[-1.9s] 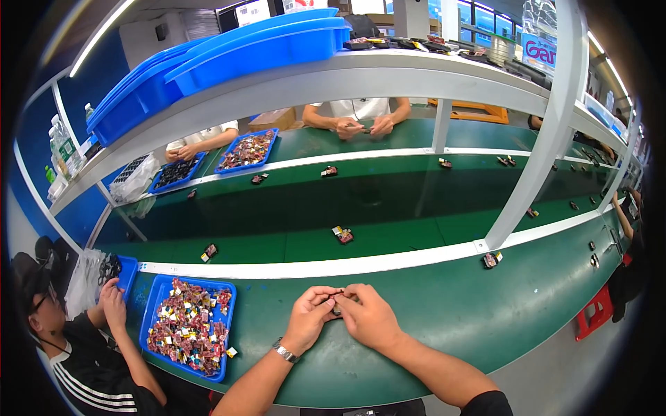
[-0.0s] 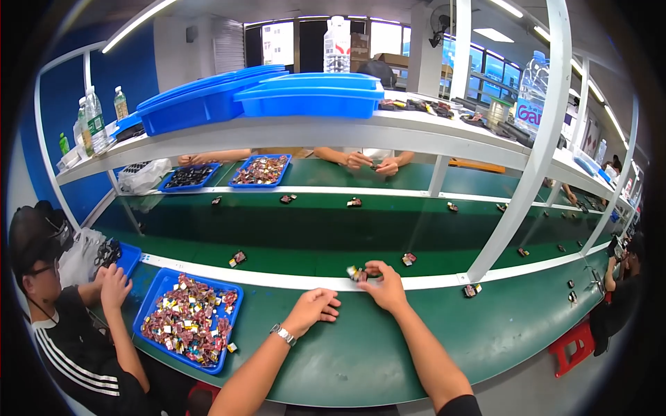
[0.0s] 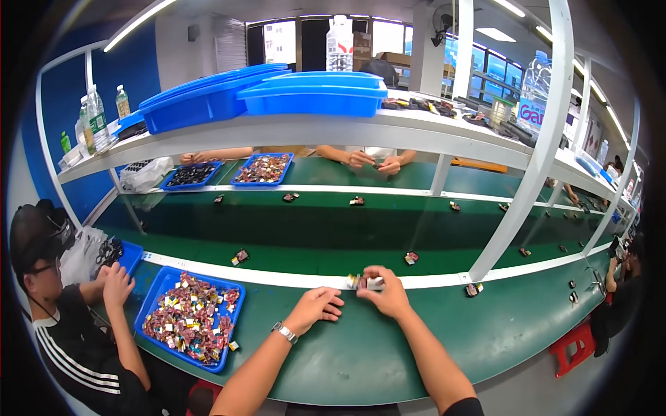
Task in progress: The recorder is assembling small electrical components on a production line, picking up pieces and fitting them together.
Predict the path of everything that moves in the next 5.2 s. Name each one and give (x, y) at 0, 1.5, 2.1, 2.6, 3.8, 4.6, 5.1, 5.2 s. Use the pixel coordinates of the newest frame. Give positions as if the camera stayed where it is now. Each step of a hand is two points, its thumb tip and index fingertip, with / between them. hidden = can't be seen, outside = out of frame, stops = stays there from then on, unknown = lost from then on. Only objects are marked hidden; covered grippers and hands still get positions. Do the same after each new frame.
small black casing with red circuit board: (360, 282) (347, 308) stops
left hand: (335, 295)/(342, 298) (341, 311)/(348, 299) (343, 314)/(349, 302) (340, 313)/(349, 301) stops
right hand: (362, 292)/(368, 272) (351, 315)/(351, 310) (350, 319)/(348, 315) (350, 316)/(347, 310) (348, 316)/(346, 307) (353, 311)/(350, 303) stops

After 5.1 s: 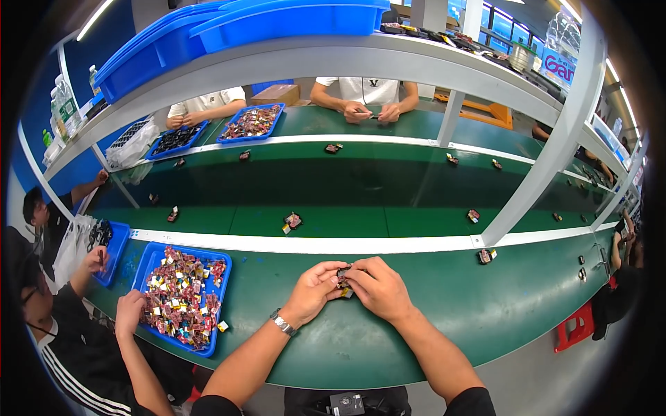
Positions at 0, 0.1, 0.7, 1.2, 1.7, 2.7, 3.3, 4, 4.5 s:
left hand: (337, 277)/(344, 266) (337, 278)/(345, 267) (339, 279)/(346, 269) (339, 278)/(343, 269) (340, 279)/(344, 270) (339, 282)/(344, 267) (339, 282)/(340, 277) stops

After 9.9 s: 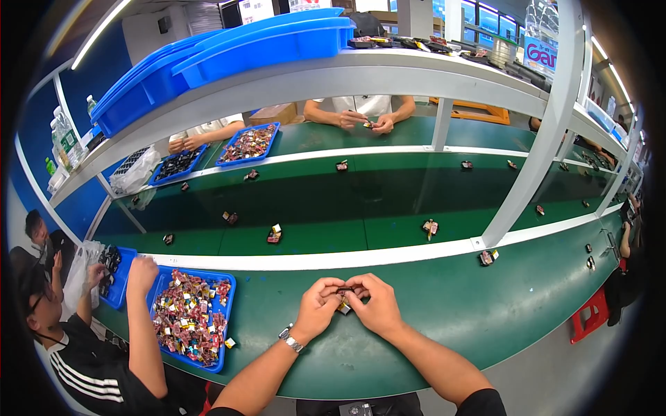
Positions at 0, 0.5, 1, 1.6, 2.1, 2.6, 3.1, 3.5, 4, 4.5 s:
small black casing with red circuit board: (344, 295) (346, 296) (349, 297) (384, 232) stops
small black casing with red circuit board: (430, 227) (430, 227) (430, 227) (430, 227) (459, 225) (323, 325) (296, 320) (312, 309) (325, 314) (335, 309)
right hand: (349, 292)/(349, 284) (350, 292)/(351, 286) (348, 295)/(350, 289) (385, 224)/(389, 220) (446, 232)/(461, 214) (357, 306)/(349, 267) (350, 299)/(345, 289) (347, 298)/(345, 293) (347, 305)/(345, 301) (343, 301)/(343, 295)

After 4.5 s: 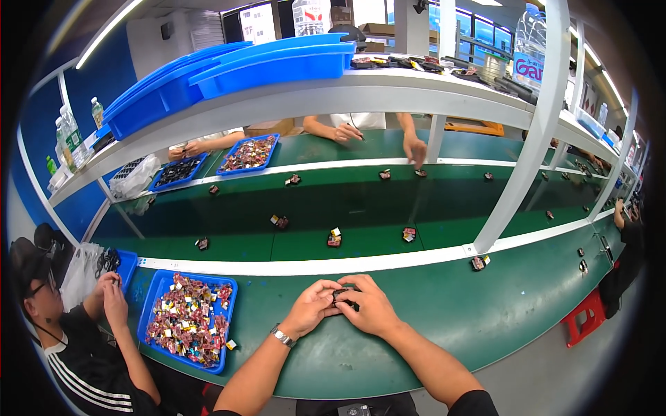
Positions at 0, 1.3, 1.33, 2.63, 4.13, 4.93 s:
right hand: (342, 304)/(341, 299) (340, 304)/(337, 295) (341, 304)/(337, 295) (344, 298)/(340, 291) (343, 294)/(343, 289) (344, 291)/(345, 286)

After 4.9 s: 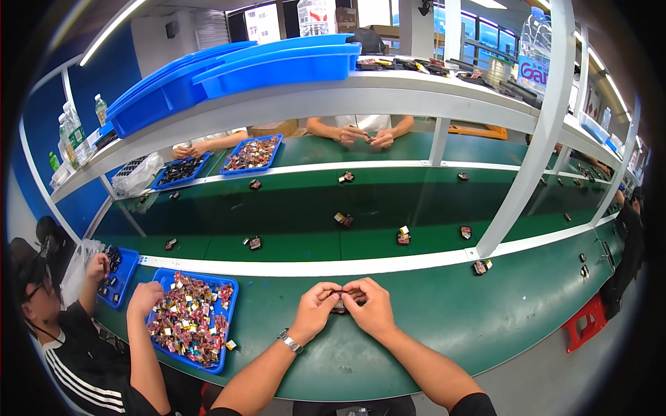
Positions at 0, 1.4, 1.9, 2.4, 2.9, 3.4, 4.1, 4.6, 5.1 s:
small black casing with red circuit board: (340, 301) (375, 250) stops
small black casing with red circuit board: (404, 236) (420, 234) (356, 280) (335, 296) (329, 284) (331, 289) (339, 298) (335, 295) (341, 295)
small black casing with red circuit board: (343, 219) (343, 219) (343, 219) (343, 219) (380, 217) (358, 331) stops
left hand: (336, 296)/(339, 289) (337, 297)/(343, 287) (324, 284)/(339, 286) (330, 291)/(341, 281) (328, 282)/(334, 271) (331, 288)/(336, 276) (332, 295)/(340, 284) stops
right hand: (345, 294)/(346, 288) (411, 242)/(428, 236) (371, 285)/(376, 268) (353, 281)/(355, 269) (382, 227)/(386, 210) (359, 317)/(353, 297) (341, 297)/(341, 289) (343, 297)/(341, 290) (347, 305)/(343, 298)

